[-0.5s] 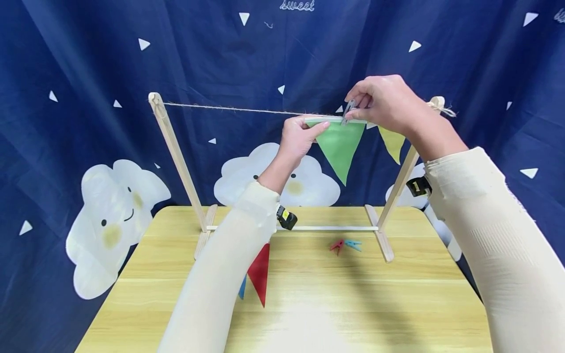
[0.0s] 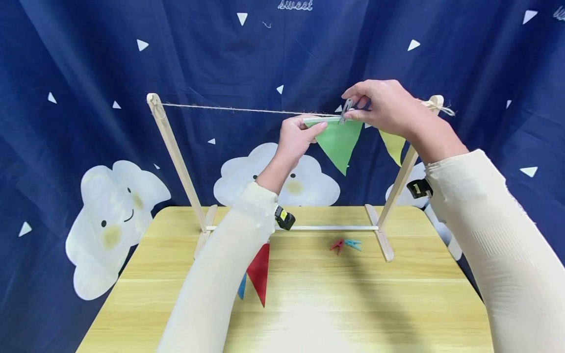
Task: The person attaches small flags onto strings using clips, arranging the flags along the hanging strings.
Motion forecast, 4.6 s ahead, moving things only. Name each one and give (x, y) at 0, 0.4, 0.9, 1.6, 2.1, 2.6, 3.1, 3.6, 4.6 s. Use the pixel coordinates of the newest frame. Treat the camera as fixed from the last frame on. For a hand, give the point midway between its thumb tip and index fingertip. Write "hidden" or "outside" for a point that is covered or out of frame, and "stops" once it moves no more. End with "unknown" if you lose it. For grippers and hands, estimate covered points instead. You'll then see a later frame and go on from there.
left hand: (324, 120) (323, 120) (312, 126) (296, 150) (288, 175) (283, 198) (274, 220) (260, 232) (245, 242)
right hand: (343, 105) (348, 105) (362, 113) (364, 156) (359, 183) (354, 207) (352, 224) (352, 234) (354, 243)

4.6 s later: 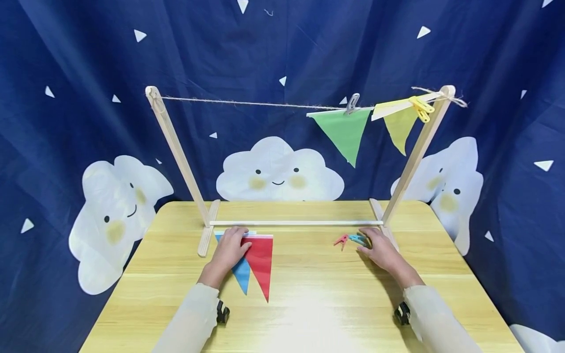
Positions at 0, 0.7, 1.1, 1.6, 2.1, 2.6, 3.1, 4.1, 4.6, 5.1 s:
light blue clothespin: (358, 239) (358, 239) (358, 239) (358, 239) (358, 239) (357, 239) (357, 238) (358, 237) (359, 235) (360, 228)

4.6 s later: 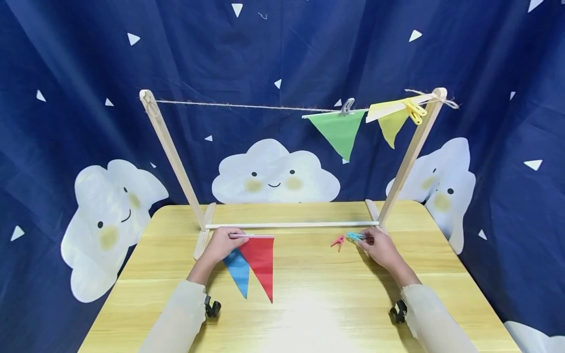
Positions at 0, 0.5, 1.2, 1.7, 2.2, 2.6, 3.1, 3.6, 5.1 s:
red triangular flag: (260, 259) (262, 254) (264, 242) (267, 232) (267, 217) (269, 208) (268, 201) (265, 193) (272, 152)
light blue clothespin: (356, 236) (357, 229) (350, 220) (345, 211) (339, 200) (336, 190) (329, 180) (322, 163) (299, 105)
left hand: (246, 240) (246, 235) (249, 224) (250, 217) (251, 203) (253, 195) (252, 185) (248, 175) (253, 132)
right hand: (360, 239) (360, 232) (353, 222) (347, 212) (343, 201) (339, 193) (332, 182) (326, 164) (300, 104)

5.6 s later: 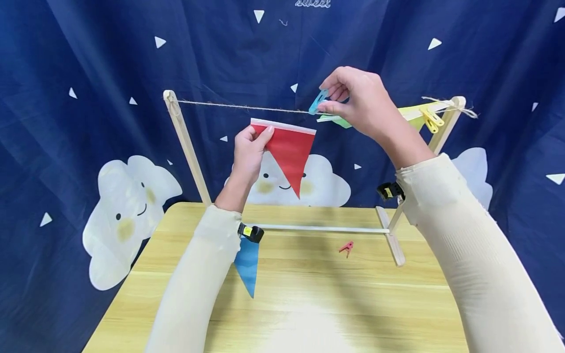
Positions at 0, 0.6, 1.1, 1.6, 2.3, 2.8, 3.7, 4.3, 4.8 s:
red triangular flag: (290, 150) (293, 145) (294, 141) stops
light blue clothespin: (318, 102) (310, 102) (305, 106) (303, 108) (300, 111) stops
left hand: (272, 126) (275, 120) (276, 118) (275, 117) (274, 117) (273, 118) (274, 121) (271, 130) (272, 152)
right hand: (319, 98) (310, 96) (303, 100) (299, 103) (298, 107) (294, 108) (295, 104) (316, 110) (327, 146)

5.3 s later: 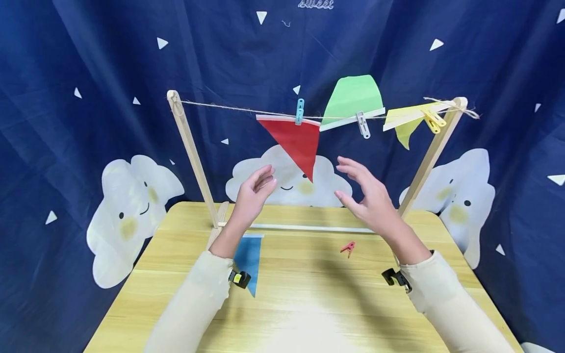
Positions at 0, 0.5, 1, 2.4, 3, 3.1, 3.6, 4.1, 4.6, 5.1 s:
left hand: (272, 174) (272, 194) (266, 209) (237, 230) (234, 233) (234, 235) (233, 238) (235, 241) stops
right hand: (336, 180) (340, 204) (345, 225) (344, 247) (348, 247) (348, 247) (347, 245) (346, 249) (348, 256) (348, 255)

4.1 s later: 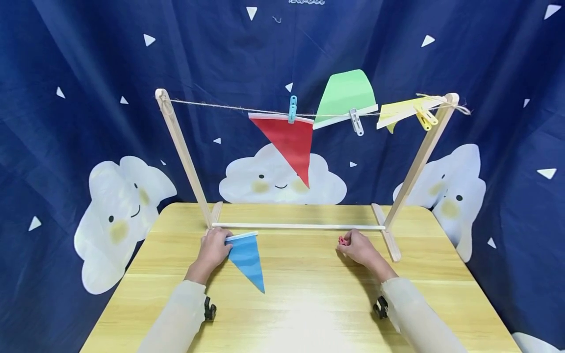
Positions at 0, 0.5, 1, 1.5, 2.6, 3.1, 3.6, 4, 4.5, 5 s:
blue triangular flag: (247, 257) (247, 257) (248, 257) (249, 259) (250, 239) (249, 228) (244, 218) (240, 209) (237, 202) (236, 192)
red clothespin: (343, 241) (343, 242) (343, 242) (345, 240) (342, 223) (339, 212) (337, 201) (339, 192) (327, 181) (309, 164)
left hand: (229, 242) (228, 246) (230, 246) (234, 242) (235, 224) (233, 216) (229, 205) (224, 194) (223, 185) (219, 173)
right hand: (341, 247) (343, 254) (343, 252) (344, 246) (343, 227) (341, 215) (340, 204) (343, 194) (329, 183) (313, 166)

